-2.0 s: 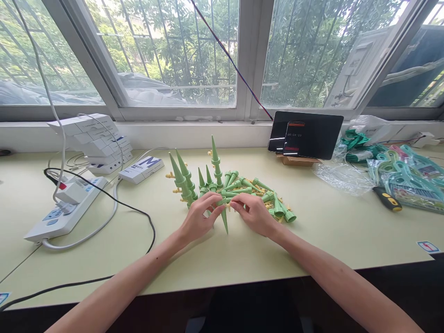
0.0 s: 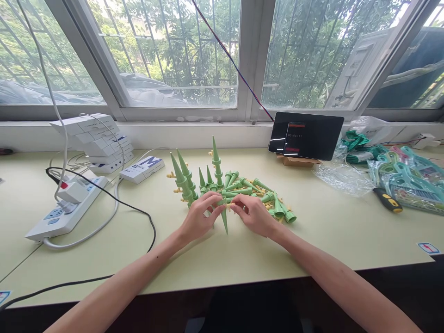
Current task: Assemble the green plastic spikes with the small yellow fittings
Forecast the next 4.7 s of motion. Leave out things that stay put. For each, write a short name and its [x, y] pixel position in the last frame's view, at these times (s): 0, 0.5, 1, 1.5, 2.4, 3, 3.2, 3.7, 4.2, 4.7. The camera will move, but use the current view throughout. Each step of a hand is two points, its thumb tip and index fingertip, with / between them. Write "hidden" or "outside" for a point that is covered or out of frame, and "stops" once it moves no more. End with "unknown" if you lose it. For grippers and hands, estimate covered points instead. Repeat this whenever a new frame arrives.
right hand: [232, 206]/[233, 211] [231, 208]/[230, 203] [232, 206]/[231, 205] [233, 205]/[229, 202] [232, 204]/[229, 204] [233, 205]/[230, 203] [233, 204]/[230, 204] [232, 206]/[230, 203] [232, 206]/[231, 209] [232, 207]/[234, 213]

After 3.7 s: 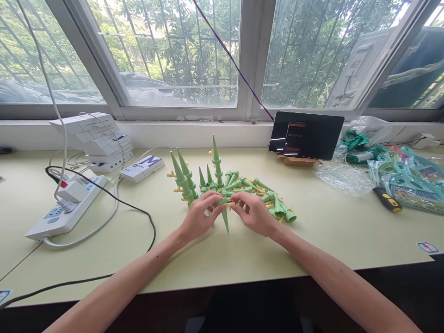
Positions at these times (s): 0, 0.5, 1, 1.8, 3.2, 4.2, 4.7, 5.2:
green plastic spike: [225, 216] [223, 214] [222, 214] [221, 214] [222, 214] [232, 213] [229, 206] [231, 206]
left hand: [224, 205]/[226, 203] [227, 211]/[226, 204] [228, 212]/[226, 207] [227, 213]/[226, 206] [228, 213]/[226, 206] [230, 220]/[234, 207] [228, 214]/[228, 209] [230, 217]/[227, 213]
right hand: [232, 205]/[230, 203] [232, 206]/[231, 208] [232, 207]/[234, 213] [231, 209]/[233, 212] [232, 207]/[239, 216] [236, 197]/[246, 211] [236, 199]/[236, 203] [230, 209]/[234, 214]

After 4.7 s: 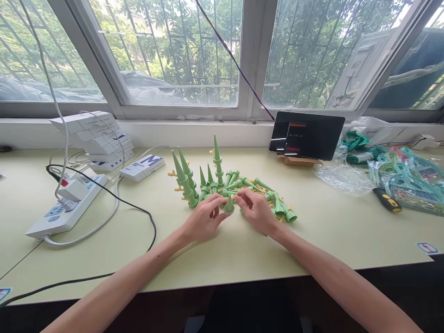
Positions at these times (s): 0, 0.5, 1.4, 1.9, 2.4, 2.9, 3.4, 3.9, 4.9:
green plastic spike: [230, 205] [231, 205] [232, 207] [237, 203] [232, 172] [228, 177] stops
small yellow fitting: [234, 198] [228, 205] [228, 204] [228, 208] [227, 207] [226, 207] [226, 207] [229, 211] [235, 220]
left hand: [228, 213]/[228, 209] [231, 216]/[228, 212] [231, 216]/[227, 213] [230, 213]/[226, 214] [227, 211]/[224, 219] [227, 212]/[224, 220] [227, 212]/[224, 220] [227, 213]/[224, 221] [232, 221]/[233, 223]
right hand: [237, 198]/[237, 202] [231, 209]/[235, 213] [236, 202]/[236, 206] [239, 196]/[243, 203] [237, 161]/[241, 169] [226, 162]/[228, 168] [225, 169]/[230, 175] [226, 173]/[231, 179] [245, 182]/[247, 188]

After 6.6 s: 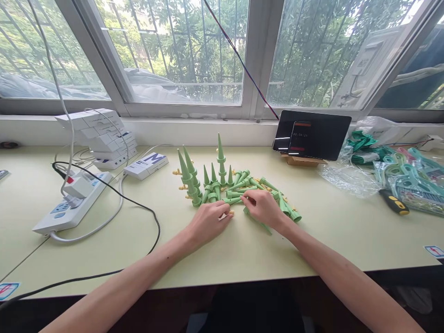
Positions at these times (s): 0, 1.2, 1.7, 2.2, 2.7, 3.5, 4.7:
green plastic spike: [264, 227] [250, 211] [243, 223] [241, 225] [238, 225] [240, 229] [241, 229]
left hand: [230, 213]/[225, 220] [232, 213]/[226, 213] [233, 213]/[235, 203] [235, 215]/[234, 213] [234, 212]/[231, 214] [236, 217]/[233, 219] [237, 216]/[233, 219]
right hand: [243, 197]/[246, 207] [243, 212]/[240, 205] [236, 206]/[234, 200] [231, 210]/[232, 205] [239, 171]/[238, 171] [234, 180]/[230, 175] [236, 180]/[231, 177]

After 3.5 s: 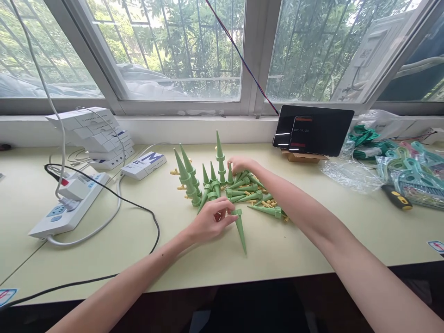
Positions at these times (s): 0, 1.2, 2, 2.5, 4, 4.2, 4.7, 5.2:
green plastic spike: [241, 229] [242, 229] [241, 226] [239, 226] [238, 221] [237, 215] [235, 209] [234, 213]
left hand: [237, 216]/[233, 218] [237, 216]/[233, 218] [236, 214]/[232, 216] [233, 215]/[225, 217] [234, 210]/[231, 210] [232, 205]/[229, 205] [229, 201]/[227, 202] [231, 202]/[230, 201]
right hand: [234, 178]/[229, 173] [235, 178]/[231, 175] [243, 169]/[241, 170] [243, 204]/[243, 210] [241, 195]/[238, 197] [241, 194]/[241, 197] [242, 195]/[246, 200] [241, 197]/[242, 201]

